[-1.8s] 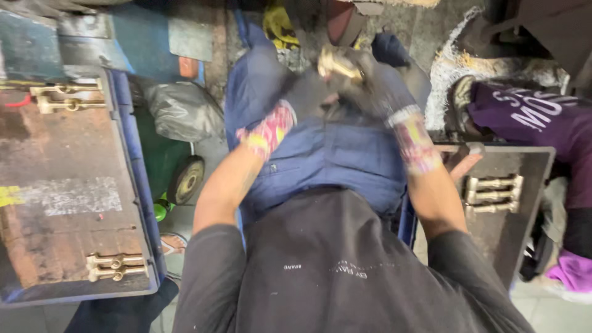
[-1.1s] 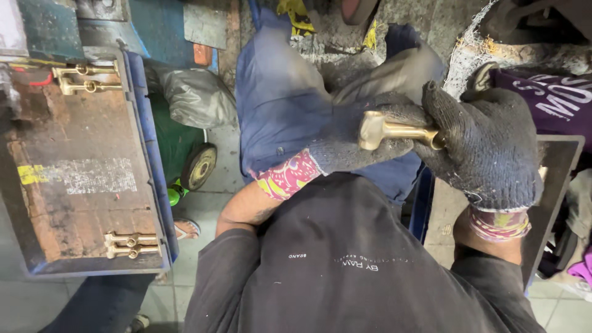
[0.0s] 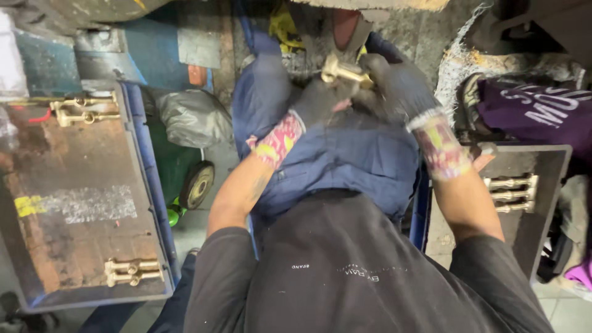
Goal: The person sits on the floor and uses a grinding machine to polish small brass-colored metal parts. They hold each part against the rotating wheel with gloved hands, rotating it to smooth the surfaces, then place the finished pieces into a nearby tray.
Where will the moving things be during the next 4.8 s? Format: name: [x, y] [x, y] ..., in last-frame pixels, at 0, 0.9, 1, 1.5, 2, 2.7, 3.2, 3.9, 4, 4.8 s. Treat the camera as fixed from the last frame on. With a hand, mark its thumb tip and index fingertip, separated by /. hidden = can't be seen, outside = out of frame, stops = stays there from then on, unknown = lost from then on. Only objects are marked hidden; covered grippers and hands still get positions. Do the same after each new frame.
brass pipe fitting: [352, 74] [345, 82] [346, 83] [343, 84] [347, 111] [360, 117] [324, 77] [334, 68] [330, 70] [330, 72]
left hand: [354, 85]/[353, 71] [350, 82]/[343, 82] [350, 82]/[342, 83] [349, 82]/[338, 83] [352, 121]/[349, 87] [332, 133]/[339, 103] [314, 95]/[312, 86] [323, 86]/[321, 74] [317, 89]/[317, 76] [317, 89]/[317, 76]
right hand: [356, 94]/[363, 56] [337, 92]/[341, 82] [336, 95]/[345, 81] [333, 95]/[339, 84] [346, 93]/[349, 73] [349, 133]/[359, 108] [320, 91]/[317, 86] [327, 80]/[327, 67] [322, 82]/[323, 74] [321, 81]/[324, 72]

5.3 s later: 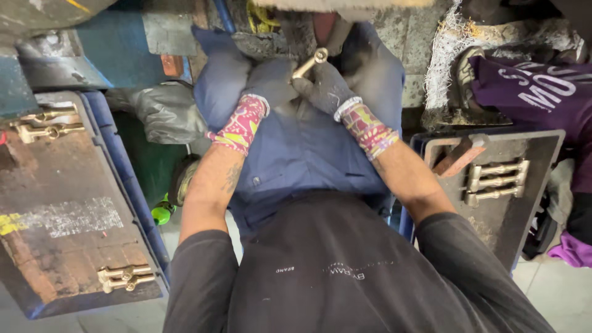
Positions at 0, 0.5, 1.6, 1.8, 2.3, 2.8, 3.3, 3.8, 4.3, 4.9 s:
brass pipe fitting: [304, 68] [339, 142] [313, 67] [310, 67] [323, 95] [384, 131] [330, 102] [330, 68] [345, 69] [331, 70]
left hand: [295, 90]/[290, 77] [304, 151]/[301, 143] [308, 85]/[299, 76] [302, 88]/[294, 77] [313, 106]/[305, 103] [307, 116]/[304, 104] [327, 117]/[327, 100] [328, 71]/[331, 69] [346, 74]/[347, 72] [332, 74]/[336, 69]
right hand: [295, 85]/[297, 80] [329, 152]/[340, 123] [308, 82]/[312, 75] [303, 82]/[301, 73] [319, 103]/[332, 75] [358, 153]/[347, 145] [340, 127]/[331, 95] [330, 88]/[340, 78] [339, 89]/[346, 82] [327, 91]/[340, 78]

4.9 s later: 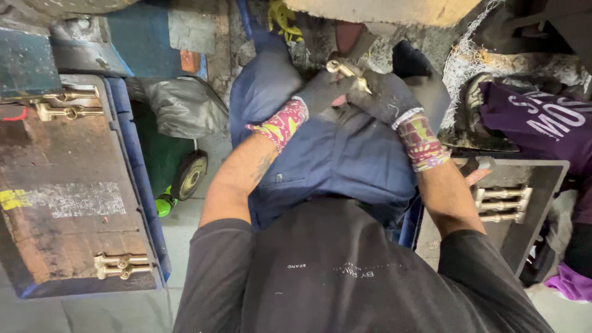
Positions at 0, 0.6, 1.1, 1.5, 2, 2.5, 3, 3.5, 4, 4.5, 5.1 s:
brass pipe fitting: [352, 78] [360, 80] [359, 79] [346, 72] [401, 182] [406, 141] [369, 74] [370, 114] [348, 83] [353, 91] [358, 118]
left hand: [352, 81]/[356, 77] [360, 83]/[361, 81] [361, 84]/[364, 80] [349, 78]/[345, 72] [383, 153]/[408, 154] [387, 144]/[393, 129] [365, 81]/[372, 82] [360, 115]/[362, 92] [355, 104]/[356, 88] [363, 96]/[352, 88] [359, 131]/[361, 106]
right hand: [349, 98]/[362, 86] [356, 97]/[366, 92] [355, 95]/[360, 91] [342, 95]/[348, 92] [394, 195]/[412, 157] [400, 164]/[418, 132] [380, 95]/[385, 79] [363, 133]/[373, 109] [349, 108]/[343, 95] [343, 106]/[342, 96] [349, 124]/[358, 103]

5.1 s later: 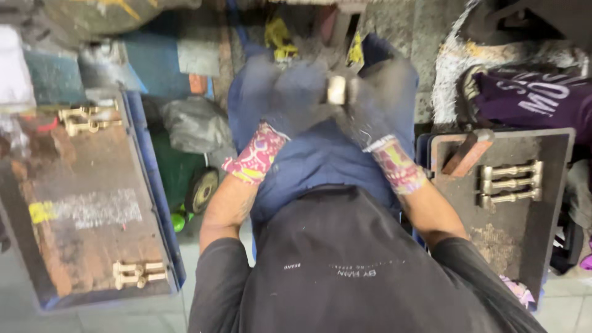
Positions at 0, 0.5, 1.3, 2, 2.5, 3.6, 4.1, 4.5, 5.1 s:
brass pipe fitting: [337, 92] [336, 76] [322, 67] [323, 68] [324, 71] [350, 133] [322, 76] [330, 65] [317, 74]
left hand: [338, 101]/[335, 75] [323, 83]/[317, 76] [316, 65]/[309, 68] [313, 71]/[307, 76] [315, 69]/[308, 75] [347, 142]/[330, 111] [322, 71]/[313, 70] [322, 67]/[314, 65] [312, 72]/[307, 77]
right hand: [332, 102]/[338, 82] [322, 99]/[324, 86] [313, 83]/[315, 80] [308, 85]/[310, 84] [309, 86]/[314, 82] [375, 134]/[345, 123] [318, 87]/[323, 84] [316, 81]/[315, 75] [307, 86]/[310, 82]

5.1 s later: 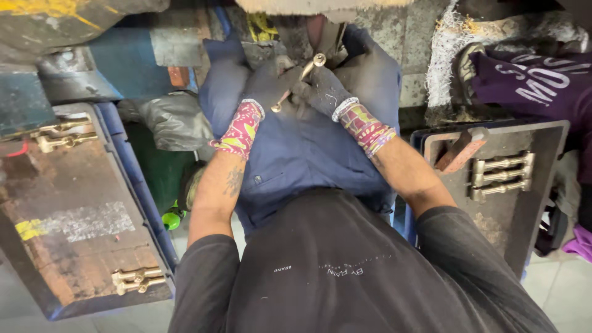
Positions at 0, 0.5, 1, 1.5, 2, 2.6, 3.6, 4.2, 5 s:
brass pipe fitting: [303, 75] [330, 100] [350, 152] [352, 158] [326, 90] [323, 86] [345, 158] [344, 154] [330, 82]
left hand: [298, 73]/[293, 78] [329, 118]/[313, 100] [340, 181]/[326, 157] [342, 158]/[332, 128] [317, 98]/[318, 89] [320, 82]/[315, 89] [343, 185]/[331, 135] [342, 180]/[337, 139] [336, 75]/[326, 87]
right hand: [294, 88]/[297, 83] [310, 110]/[313, 95] [337, 148]/[346, 135] [350, 156]/[344, 128] [324, 106]/[330, 89] [316, 100]/[319, 83] [355, 153]/[341, 129] [348, 160]/[349, 139] [324, 102]/[319, 86]

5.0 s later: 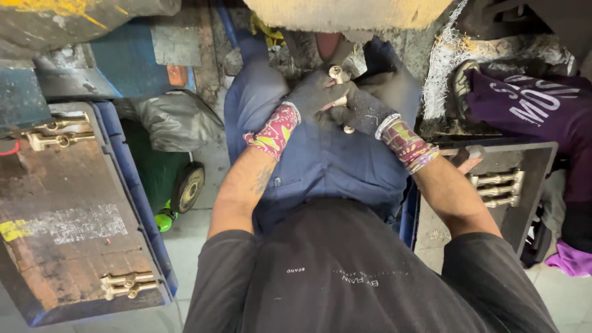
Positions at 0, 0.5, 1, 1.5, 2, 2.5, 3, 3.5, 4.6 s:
brass pipe fitting: [341, 95] [331, 95] [342, 158] [373, 195] [382, 191] [349, 163] [318, 88] [324, 78] [344, 135]
left hand: [348, 89]/[336, 99] [336, 84]/[335, 91] [344, 161]/[341, 139] [372, 210]/[364, 172] [375, 212]/[399, 183] [351, 191]/[335, 153] [313, 89]/[305, 87] [319, 80]/[311, 71] [329, 159]/[324, 139]
right hand: [335, 115]/[330, 99] [330, 115]/[319, 98] [349, 135]/[350, 113] [375, 185]/[384, 162] [386, 185]/[397, 158] [352, 166]/[359, 137] [307, 100]/[307, 95] [307, 92]/[308, 85] [339, 141]/[354, 119]

